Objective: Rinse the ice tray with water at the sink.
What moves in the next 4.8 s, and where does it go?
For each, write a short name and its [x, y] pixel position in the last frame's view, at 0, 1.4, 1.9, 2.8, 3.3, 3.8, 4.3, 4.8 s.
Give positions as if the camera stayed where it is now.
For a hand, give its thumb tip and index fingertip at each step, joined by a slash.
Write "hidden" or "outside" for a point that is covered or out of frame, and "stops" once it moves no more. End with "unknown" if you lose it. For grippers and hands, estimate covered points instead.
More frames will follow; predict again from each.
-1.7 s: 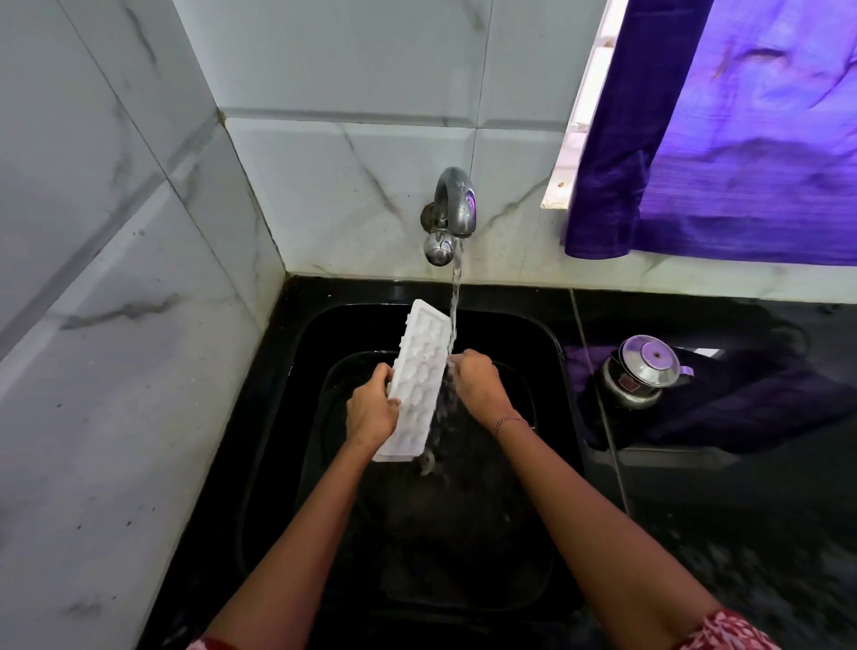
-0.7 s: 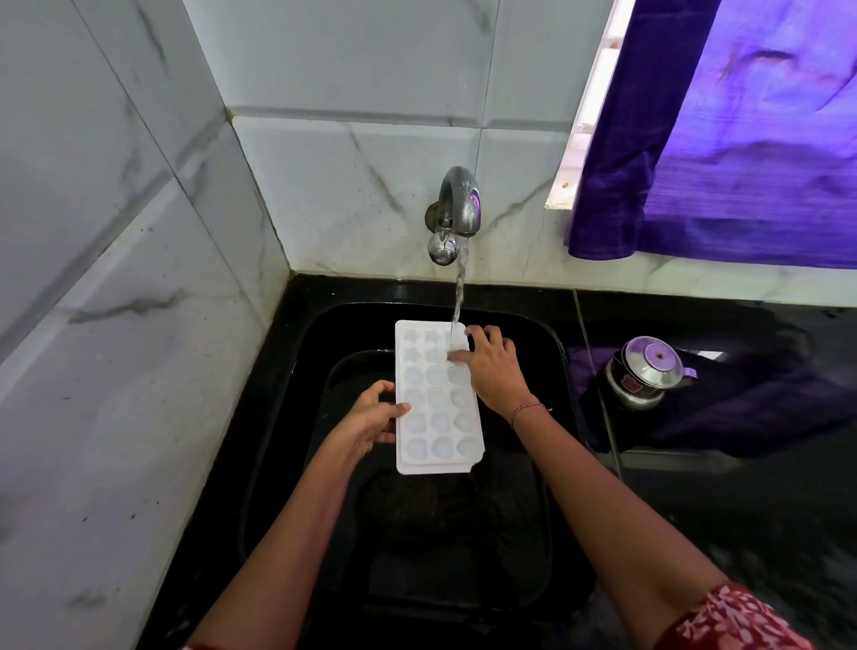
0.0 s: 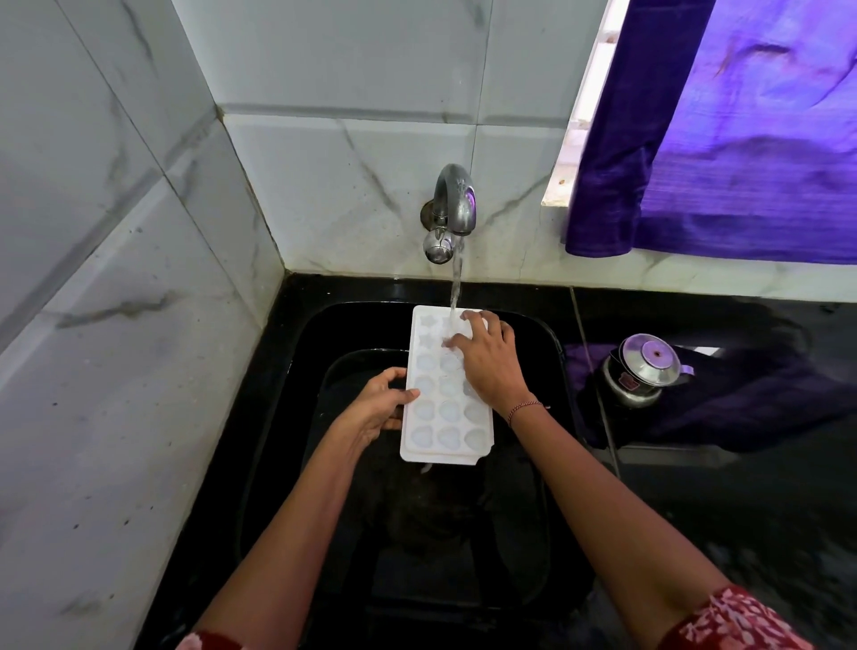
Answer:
white ice tray: [447, 385] [464, 392] [465, 418] [441, 418] [433, 417] [439, 399] [457, 359] [437, 369]
left hand: [418, 391]/[418, 376] [433, 397]/[433, 379] [435, 425]/[434, 405] [410, 426]/[409, 407] [404, 427]/[402, 409] [409, 414]/[407, 396] [430, 375]/[430, 357] [429, 341]/[433, 356]
right hand: [469, 355]/[453, 341] [461, 356]/[446, 336] [469, 354]/[447, 344] [441, 360]/[443, 349] [448, 367]/[462, 345] [443, 350]/[456, 321] [424, 374]/[424, 332] [445, 393]/[441, 350]

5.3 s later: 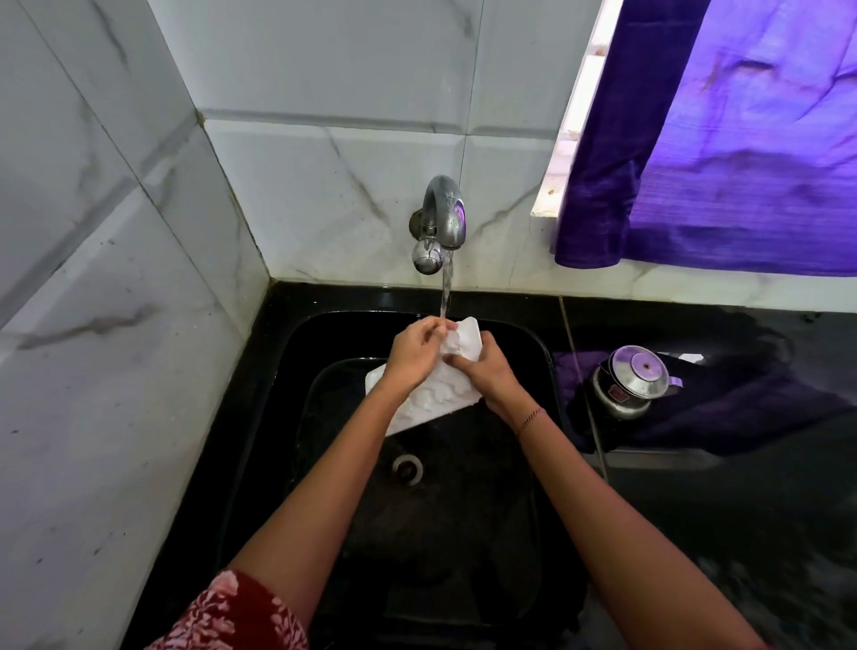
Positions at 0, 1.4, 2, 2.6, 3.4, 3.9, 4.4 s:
white ice tray: [428, 379] [411, 356] [403, 375] [424, 378] [439, 365] [389, 373] [409, 386]
left hand: [440, 328]/[453, 330] [339, 388]/[347, 377] [327, 383]/[335, 373] [341, 384]/[352, 384] [359, 370]/[379, 368] [313, 381]/[327, 381] [326, 383]/[344, 385]
right hand: [441, 354]/[460, 341] [385, 360]/[392, 313] [476, 322]/[475, 341] [478, 368]/[495, 356] [390, 375]/[404, 335] [439, 350]/[450, 316] [408, 237]/[419, 254]

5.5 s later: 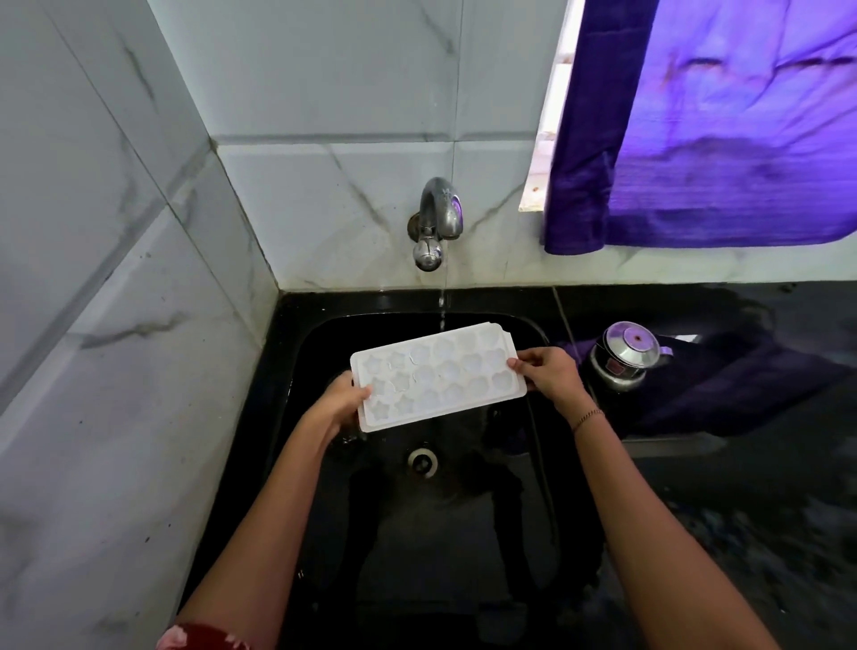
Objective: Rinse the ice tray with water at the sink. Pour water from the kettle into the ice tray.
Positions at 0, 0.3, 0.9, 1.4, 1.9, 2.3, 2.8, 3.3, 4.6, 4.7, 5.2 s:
white ice tray: [437, 377] [434, 373] [423, 373] [411, 369] [457, 392] [537, 421] [640, 429] [657, 430] stops
small steel kettle: [624, 355] [624, 355] [624, 355] [624, 355] [624, 355] [624, 355] [624, 355] [624, 355] [632, 354] [638, 349] [660, 367]
left hand: [369, 390]/[372, 380] [366, 387]/[351, 375] [335, 388]/[331, 379] [337, 377]/[319, 366] [374, 400]/[373, 383] [448, 421]/[452, 415] [552, 421]/[560, 421] [574, 425]/[582, 428] [611, 327]/[621, 329] [617, 322]/[628, 323] [577, 387]/[566, 379]
right hand: [505, 363]/[511, 363] [507, 375]/[515, 367] [523, 382]/[515, 376] [491, 384]/[503, 376] [536, 393]/[538, 384] [625, 425]/[615, 417] [728, 418]/[709, 422] [741, 416]/[724, 421] [648, 327]/[666, 345] [655, 322]/[674, 341] [684, 330]/[717, 359]

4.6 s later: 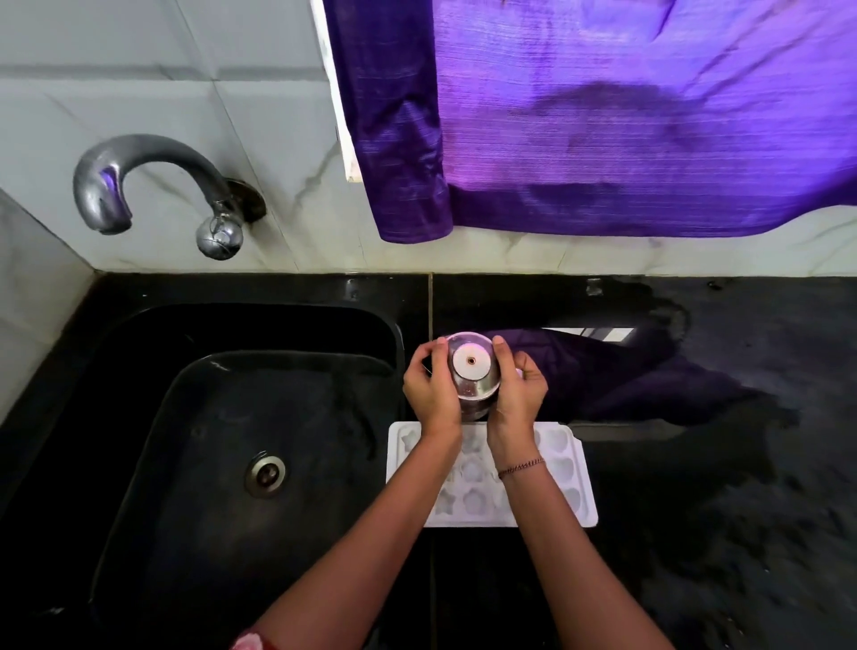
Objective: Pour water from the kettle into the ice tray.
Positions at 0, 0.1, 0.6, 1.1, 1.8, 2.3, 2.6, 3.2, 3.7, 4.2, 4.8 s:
small steel kettle: [471, 374] [473, 371] [479, 401] [473, 419] [474, 416] [495, 424] [502, 432] [510, 434] [524, 434] [537, 438] [536, 438]
left hand: [441, 342]/[451, 345] [441, 338]/[451, 341] [389, 417]/[384, 403] [389, 441]/[388, 433] [390, 441]/[389, 434] [392, 443]/[391, 437] [388, 445]/[379, 425] [395, 447]/[398, 415] [395, 462]/[394, 421] stops
right hand: [493, 342]/[504, 369] [495, 337]/[508, 366] [507, 357]/[533, 402] [492, 375]/[521, 418] [495, 369]/[523, 415] [518, 378]/[549, 424] [521, 386]/[553, 431] [529, 388]/[565, 438] [550, 387]/[582, 436] [563, 391]/[591, 438] [561, 389]/[588, 436]

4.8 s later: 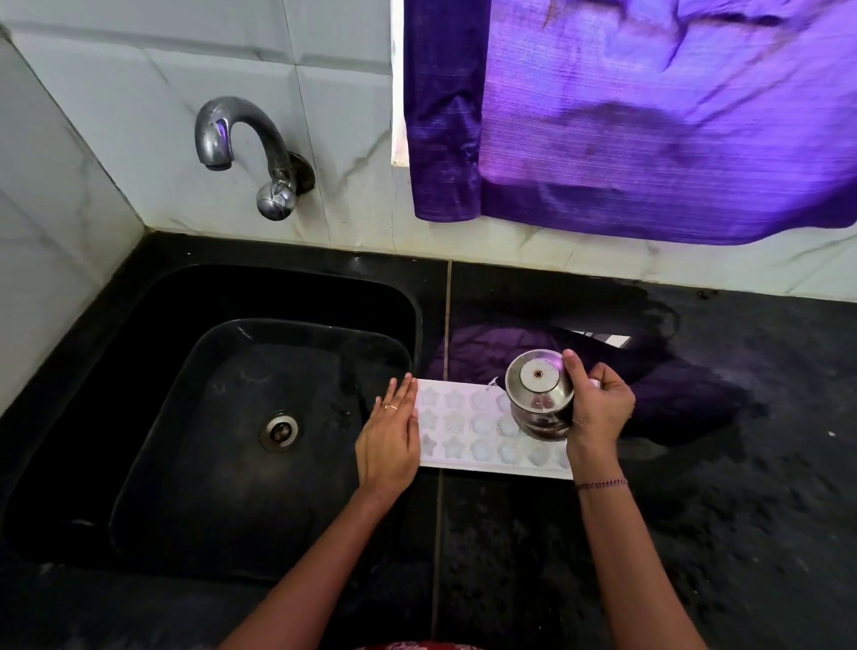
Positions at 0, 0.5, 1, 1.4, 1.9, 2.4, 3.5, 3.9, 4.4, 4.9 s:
small steel kettle: [541, 394] [556, 392] [573, 397] [572, 396] [577, 396] [595, 402] [608, 406] [622, 410] stops
right hand: [566, 351]/[588, 388] [586, 351]/[609, 391] [602, 355]/[626, 398] [600, 355]/[623, 395] [613, 357]/[634, 397] [627, 359]/[649, 401] [645, 367]/[662, 406] [658, 372]/[676, 415] stops

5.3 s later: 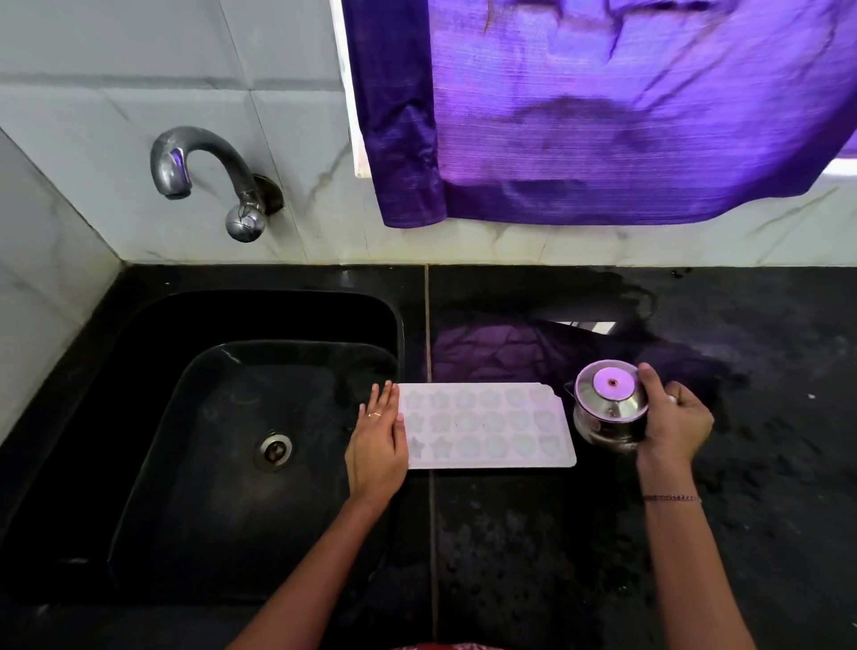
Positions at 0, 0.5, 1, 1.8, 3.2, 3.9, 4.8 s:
small steel kettle: [611, 403] [611, 420] [609, 419] [595, 415] [570, 409] [557, 405] [542, 405]
right hand: [641, 366]/[657, 408] [639, 380]/[666, 425] [636, 380]/[660, 425] [623, 376]/[649, 422] [595, 366]/[623, 409] [577, 361]/[604, 402] [564, 360]/[593, 402]

